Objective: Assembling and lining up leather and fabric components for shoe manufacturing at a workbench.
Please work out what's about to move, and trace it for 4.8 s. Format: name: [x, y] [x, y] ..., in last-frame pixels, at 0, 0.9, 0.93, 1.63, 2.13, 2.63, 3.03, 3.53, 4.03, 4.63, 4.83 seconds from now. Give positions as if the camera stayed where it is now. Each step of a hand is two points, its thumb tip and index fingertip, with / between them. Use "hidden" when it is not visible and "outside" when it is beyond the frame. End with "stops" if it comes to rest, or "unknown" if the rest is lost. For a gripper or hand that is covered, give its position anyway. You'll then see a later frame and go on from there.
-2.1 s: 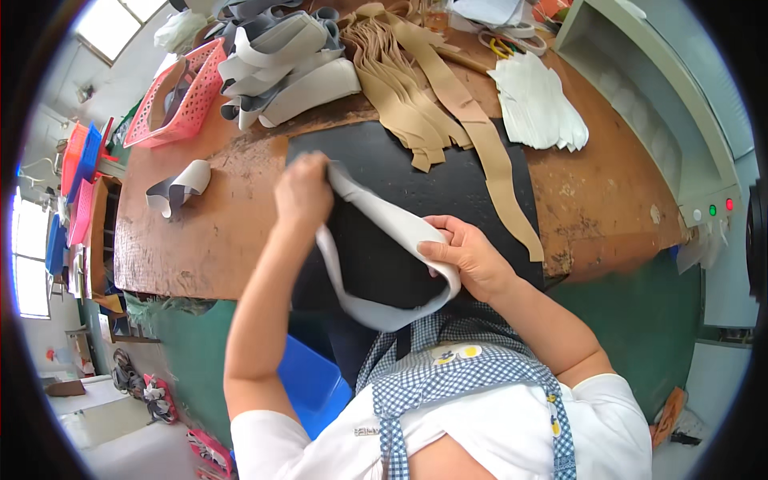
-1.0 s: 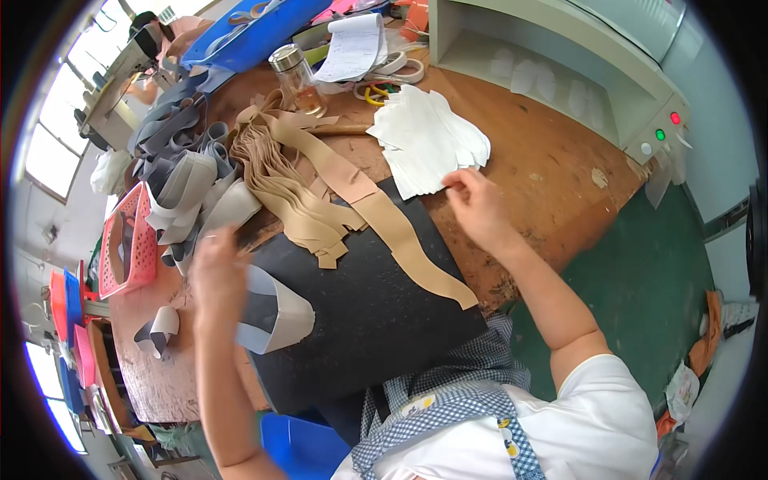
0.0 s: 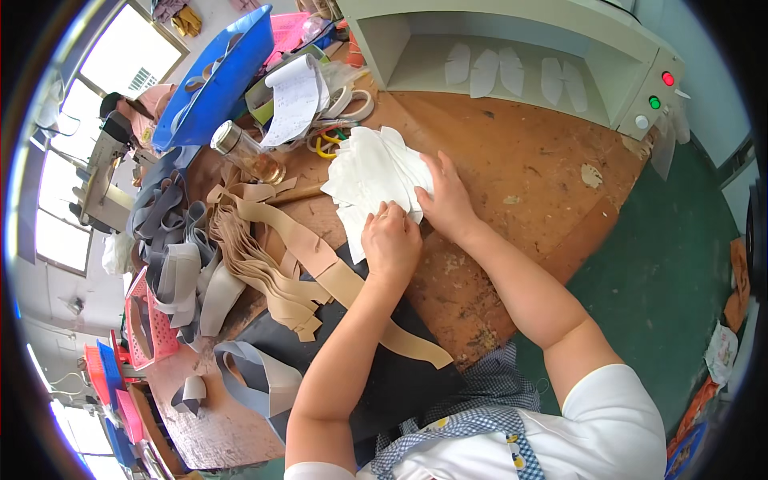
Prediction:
white notched heel stiffener: hidden [357, 176] [356, 178] [202, 112] [398, 270] [432, 241] [406, 265] [512, 176] [505, 172] stops
white notched heel stiffener: hidden hidden hidden [201, 112] [398, 271] [432, 243] [324, 254] [215, 248] [366, 243] [354, 288] [415, 256]
white notched heel stiffener: hidden hidden hidden [199, 112] [400, 277] [428, 255] [317, 262] [202, 261] [357, 257] [338, 298] [251, 278]
left hand: [406, 218]/[399, 219] [369, 205]/[366, 215] [365, 204]/[361, 214] [133, 122]/[148, 135] [330, 297]/[343, 294] [445, 291]/[426, 245] [250, 252]/[277, 255] [191, 289]/[184, 278] [391, 293]/[360, 254] [292, 295]/[290, 293] [169, 294]/[178, 287]
right hand: [419, 187]/[423, 157] [404, 193]/[406, 178] [403, 195]/[405, 180] [408, 188]/[413, 168] [470, 212]/[451, 216] [468, 270]/[465, 256] [465, 292]/[462, 280] [547, 170]/[553, 150] [411, 284]/[384, 266] [415, 306]/[393, 312] [503, 264]/[486, 268]

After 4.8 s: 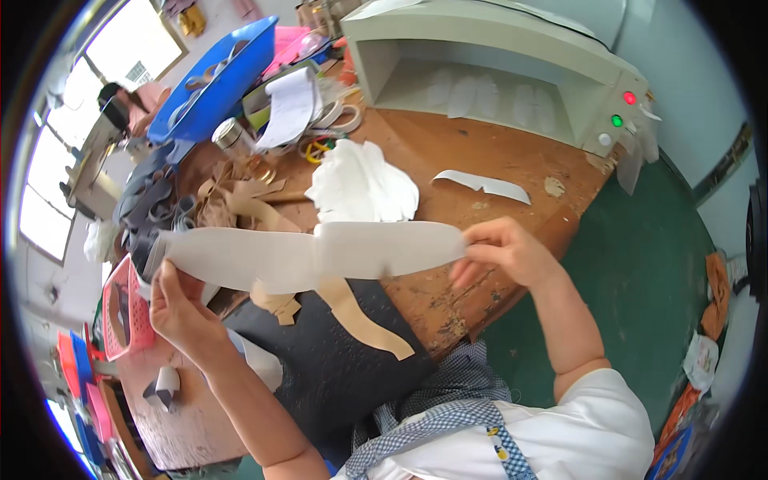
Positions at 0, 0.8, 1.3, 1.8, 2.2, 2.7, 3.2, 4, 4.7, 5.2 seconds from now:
grey and white leather shoe upper loop: [257, 362] [257, 362] [257, 362] [257, 362] [257, 362] [257, 362] [257, 362] [257, 362] [244, 367] [242, 371]
white notched heel stiffener: [390, 248] [471, 227] stops
white notched heel stiffener: [242, 259] [427, 161] [395, 81] stops
white notched heel stiffener: [486, 98] [486, 98] [486, 98] [486, 98] [483, 91] [513, 94] [363, 351] [288, 436] [277, 390] [269, 387]
left hand: [165, 264]/[174, 259] [323, 278]/[317, 259] [326, 304]/[332, 299] [335, 297]/[339, 296] [338, 299]/[342, 297] [343, 290]/[346, 289] [410, 330]/[379, 275] [313, 426]/[297, 425] [272, 379]/[280, 369] [268, 386]/[279, 372]
right hand: [468, 253]/[453, 257] [436, 167]/[421, 151] [420, 85]/[421, 78] [492, 117]/[493, 118] [487, 117]/[486, 118] [520, 80]/[520, 82] [414, 278]/[402, 289] [325, 370]/[333, 371] [289, 379]/[280, 361] [288, 380]/[273, 359]

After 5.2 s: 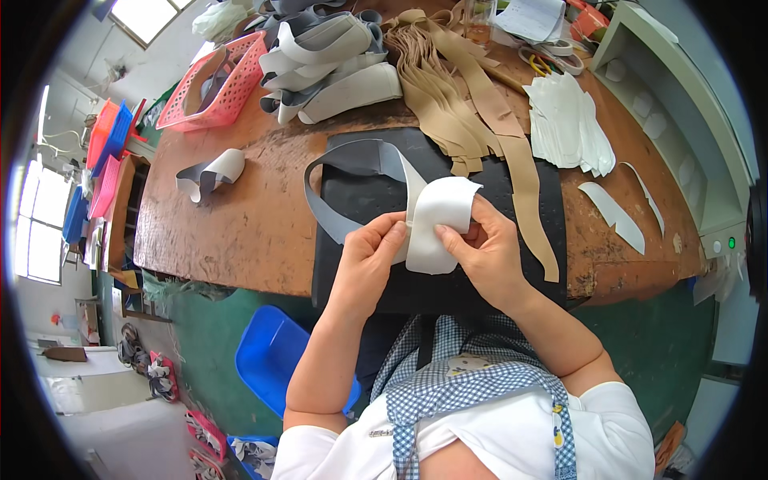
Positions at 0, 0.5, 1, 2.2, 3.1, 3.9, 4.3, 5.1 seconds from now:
grey and white leather shoe upper loop: [366, 192] [364, 190] [361, 195] [358, 210] [434, 188] [443, 186] [447, 186] [447, 202]
white notched heel stiffener: [440, 223] [433, 224] [419, 214] [407, 239] [444, 245] [456, 237] [451, 231] [456, 250]
left hand: [404, 224]/[418, 217] [414, 238]/[413, 222] [396, 240]/[396, 223] [406, 268]/[404, 240] [404, 246]/[413, 273] [418, 202]/[420, 199] [451, 224]/[431, 185] [461, 227]/[431, 181]
right hand: [439, 232]/[437, 198] [433, 226]/[431, 202] [425, 207]/[425, 190] [402, 196]/[411, 175] [465, 278]/[455, 236] [471, 255]/[455, 241] [456, 281]/[449, 252] [468, 293]/[454, 272]

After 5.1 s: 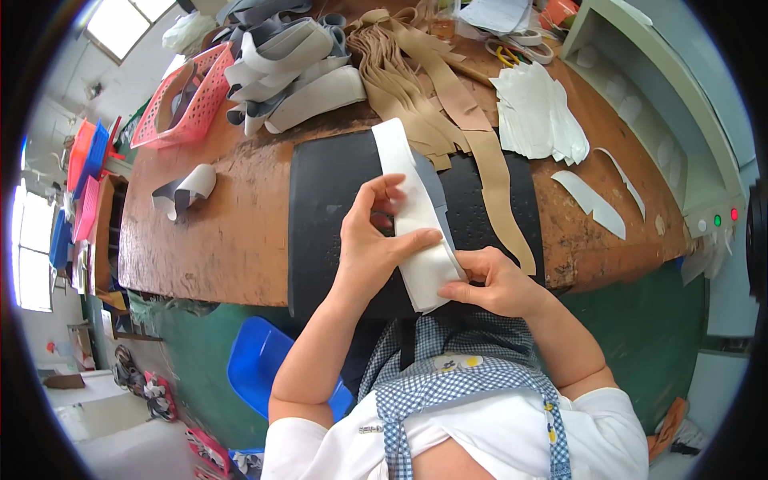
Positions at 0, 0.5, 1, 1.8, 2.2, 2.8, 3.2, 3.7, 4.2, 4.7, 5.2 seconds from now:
grey and white leather shoe upper loop: [415, 206] [408, 200] [408, 184] [365, 181] [363, 191] [397, 201] [398, 339] [332, 205] [324, 194] [333, 202] [333, 202]
white notched heel stiffener: [425, 254] [429, 245] [429, 213] [374, 209] [374, 222] [386, 224] [347, 293] [292, 238] hidden hidden hidden
long tan lining strip: [479, 131] [479, 131] [479, 131] [479, 131] [479, 131] [479, 131] [479, 131] [479, 131] [455, 104] [488, 78] [473, 219]
left hand: [431, 230]/[398, 186] [411, 211]/[417, 205] [379, 177]/[409, 181] [335, 189]/[343, 177] [332, 198]/[341, 183] [375, 245]/[378, 215] [320, 368]/[348, 296] [236, 217]/[230, 188] [366, 257]/[362, 191] [466, 286]/[469, 241] [473, 235]/[466, 222]
right hand: [443, 296]/[427, 275] [430, 250]/[430, 246] [439, 178]/[446, 210] [377, 165]/[373, 202] [389, 217]/[385, 241] [379, 180]/[382, 189] [486, 145]/[435, 167] [442, 191]/[418, 169] [413, 92]/[410, 86] [499, 53]/[493, 57] [504, 220]/[498, 228]

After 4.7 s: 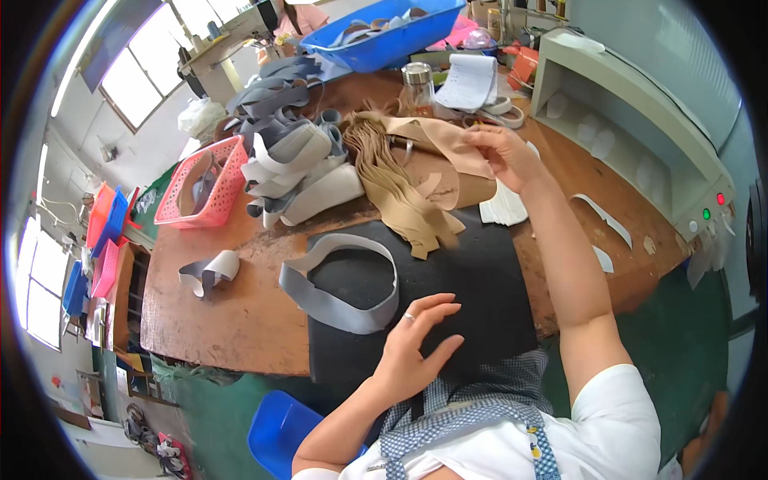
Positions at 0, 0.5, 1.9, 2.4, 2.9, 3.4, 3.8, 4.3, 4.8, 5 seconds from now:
grey and white leather shoe upper loop: [340, 283] [340, 283] [340, 283] [340, 283] [340, 283] [361, 290] [376, 312] [383, 308] stops
long tan lining strip: [462, 156] [461, 285] [459, 316] [456, 315] [474, 310] [455, 347] [390, 303] [408, 293] stops
left hand: [458, 341]/[454, 303] [458, 298]/[453, 288] [439, 332]/[432, 327] [426, 327]/[427, 324] [411, 317]/[421, 317] [374, 335]/[380, 316] [376, 346]/[369, 334] [389, 335]/[383, 314] stops
right hand: [466, 134]/[461, 138] [484, 281]/[481, 289] [446, 332]/[444, 312] [444, 336]/[442, 310] [460, 337]/[459, 321] [412, 322]/[404, 321] [404, 318]/[386, 307] [415, 324]/[402, 304] stops

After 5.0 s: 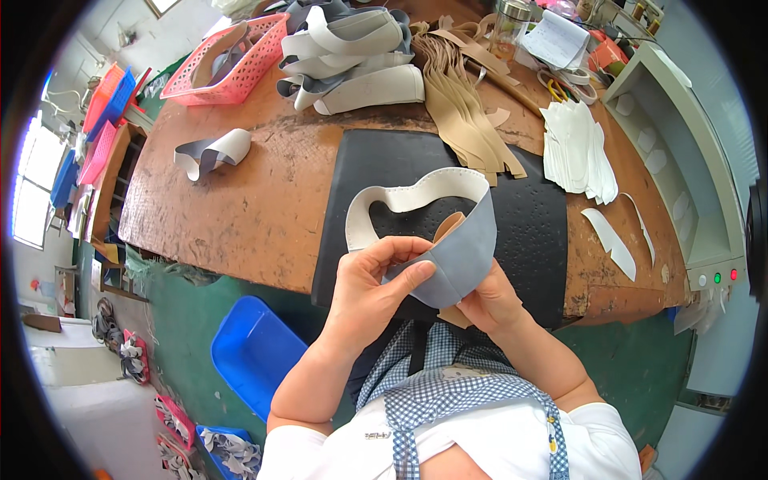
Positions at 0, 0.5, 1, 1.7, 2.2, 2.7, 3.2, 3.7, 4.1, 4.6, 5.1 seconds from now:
grey and white leather shoe upper loop: [425, 234] [426, 229] [431, 224] [430, 227] [426, 225] [416, 232] [415, 233] [413, 240] [409, 247] stops
long tan lining strip: [450, 227] [441, 226] [432, 232] [432, 245] [445, 226] [444, 227] [441, 230] [434, 228] [425, 236] [428, 220] [424, 214]
left hand: [432, 269]/[429, 249] [428, 267]/[426, 254] [414, 263]/[408, 256] [416, 277]/[416, 266] [407, 284]/[412, 266] [426, 283]/[420, 260] [422, 298]/[420, 266] [412, 287]/[408, 276] [418, 286]/[414, 273] [418, 292]/[416, 273] [423, 277]/[420, 266]
right hand: [457, 269]/[447, 243] [454, 269]/[446, 243] [484, 250]/[485, 201] [474, 258]/[462, 233] [457, 247]/[459, 225] [440, 262]/[441, 244] [446, 252]/[447, 225] [449, 237]/[442, 216] [427, 262]/[427, 229] [446, 231]/[438, 217] [432, 243]/[427, 219]

